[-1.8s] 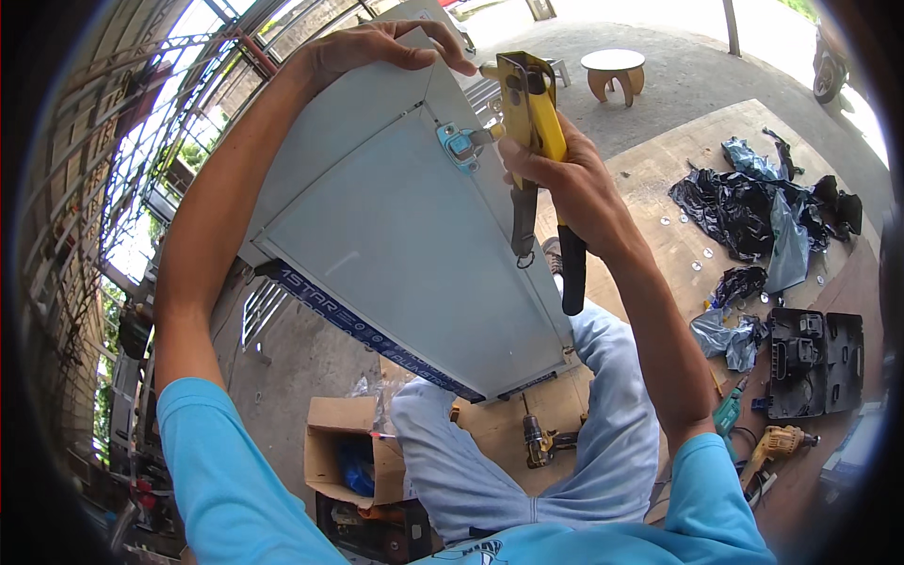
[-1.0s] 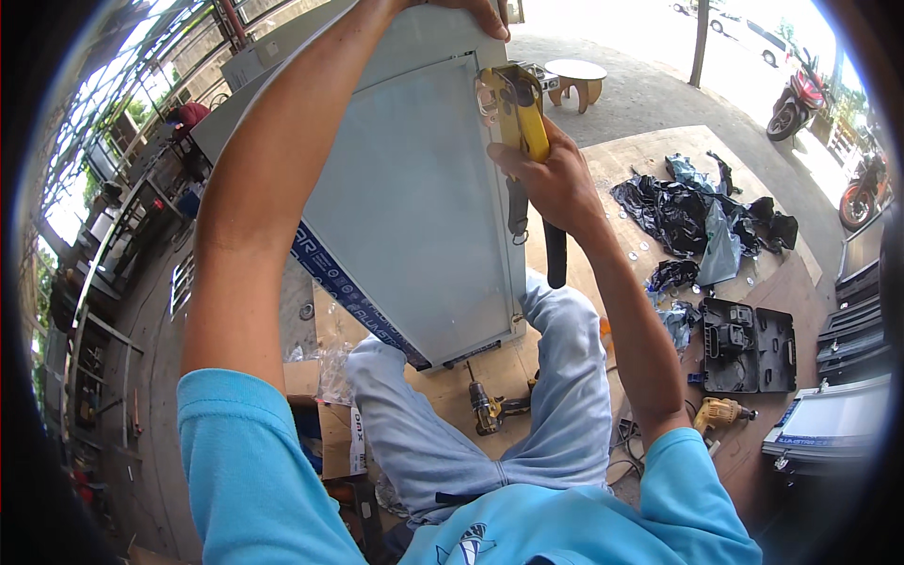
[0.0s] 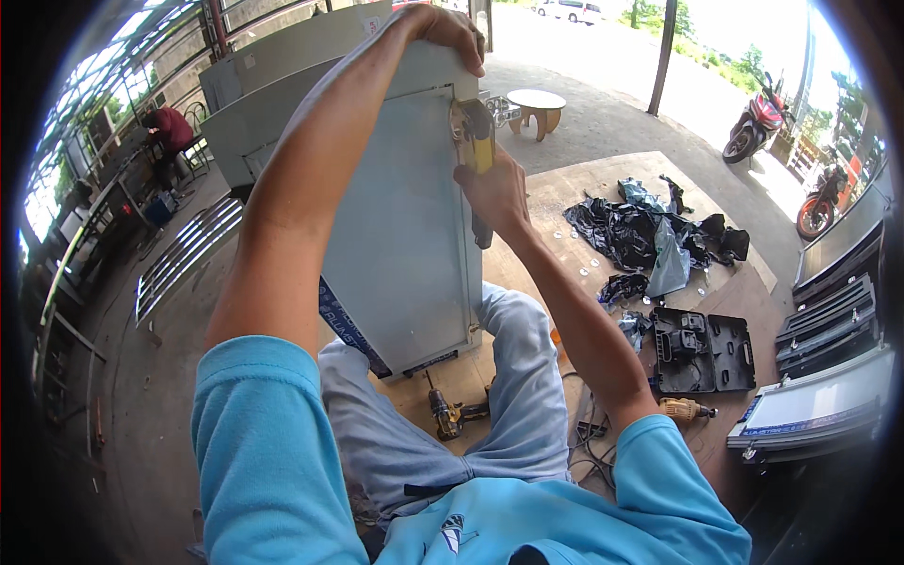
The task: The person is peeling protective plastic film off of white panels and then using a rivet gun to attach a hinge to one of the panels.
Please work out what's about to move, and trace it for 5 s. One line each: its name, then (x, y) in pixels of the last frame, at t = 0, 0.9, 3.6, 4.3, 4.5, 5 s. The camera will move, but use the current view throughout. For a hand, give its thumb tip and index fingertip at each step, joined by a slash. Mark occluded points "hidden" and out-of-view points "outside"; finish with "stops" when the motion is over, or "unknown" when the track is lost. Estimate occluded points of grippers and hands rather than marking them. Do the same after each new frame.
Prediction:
white framed door panel with hinge: (403, 219) (406, 232) (372, 198) stops
yellow hand rivet gun: (477, 145) (481, 155) (481, 325) (387, 336) (392, 334) (409, 369)
small metal rivet: hidden hidden hidden (316, 302) (327, 299) (343, 354)
left hand: (476, 77)/(473, 67) (473, 62)/(478, 60) (304, 358)/(306, 356) (301, 307)/(305, 290) (319, 316)/(323, 301) (337, 361)/(347, 338)
right hand: (466, 176)/(468, 162) (451, 181)/(463, 176) (476, 344)/(476, 338) (384, 370)/(385, 357) (391, 366)/(391, 354) (428, 410)/(402, 389)

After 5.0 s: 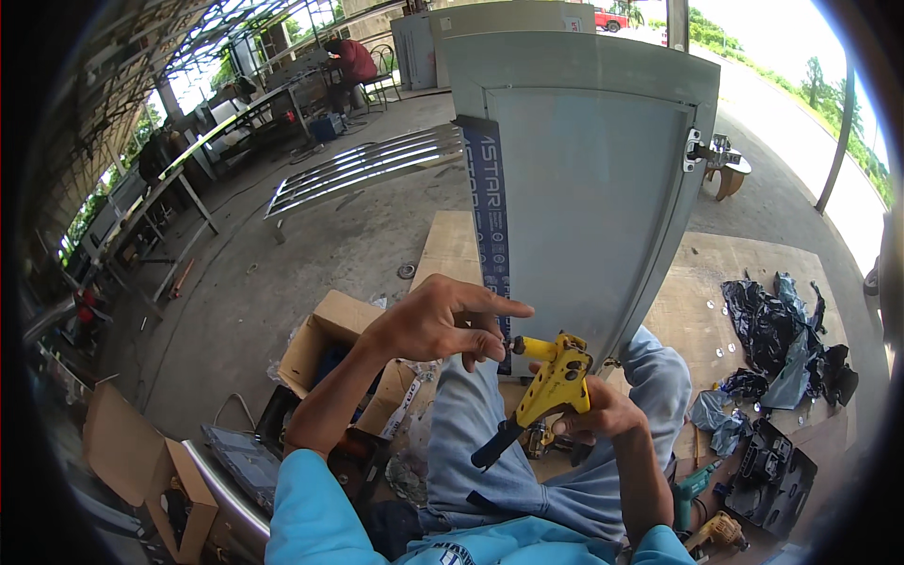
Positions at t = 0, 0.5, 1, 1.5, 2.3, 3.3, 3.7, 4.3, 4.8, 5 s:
white framed door panel with hinge: (582, 205) (582, 205) (582, 205) (580, 182) (589, 203) (587, 192) (599, 208) (623, 215) (685, 277) (696, 300)
yellow hand rivet gun: (555, 384) (580, 373) (626, 358) (619, 372) (873, 185) (851, 187) (866, 198) (622, 262) (709, 358) (753, 362)
small metal rivet: (507, 345) (549, 319) (614, 290) (596, 319) hidden hidden hidden (555, 142) hidden hidden
left hand: (497, 348)/(519, 330) (558, 366)/(561, 324) (545, 289)/(533, 258) (461, 56)/(485, 12) (446, 76)/(455, 30) (464, 66)/(475, 26) (488, 122)/(504, 68) (548, 91)/(551, 54) (771, 184)/(755, 117) (814, 223)/(801, 147)
right hand: (554, 433)/(536, 400) (586, 411)/(568, 388) (618, 400)/(607, 342) (611, 405)/(601, 360) (859, 170)/(861, 167) (828, 163)/(843, 151) (851, 175)/(860, 157) (570, 304)/(602, 230) (663, 382)/(705, 326) (721, 382)/(746, 340)

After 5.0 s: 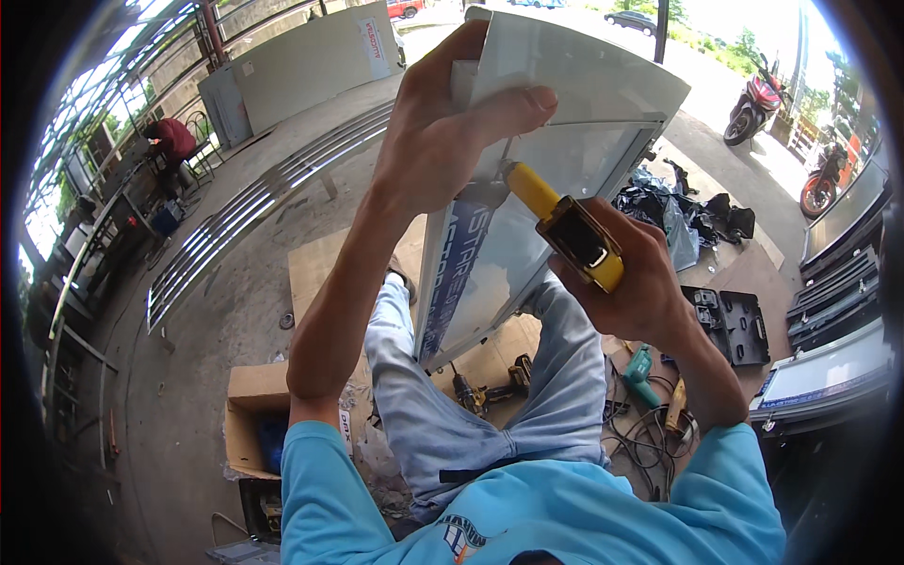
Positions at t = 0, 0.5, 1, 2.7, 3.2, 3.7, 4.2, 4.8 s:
white framed door panel with hinge: (516, 219) (527, 220) (509, 224) hidden (383, 195) (431, 178) (381, 200) (372, 204)
yellow hand rivet gun: (576, 237) (606, 234) (566, 259) (355, 285) (388, 275) (652, 478) (610, 469) (609, 466)
left hand: (547, 106)/(528, 57) (580, 115)/(570, 62) (538, 108)/(531, 58) unknown
right hand: (555, 267)/(559, 225) (543, 270)/(554, 245) (559, 343)/(559, 291) (441, 264)/(436, 226) (455, 290)/(464, 281) (643, 483)/(659, 473) (601, 478)/(610, 475) (541, 235)/(539, 224)

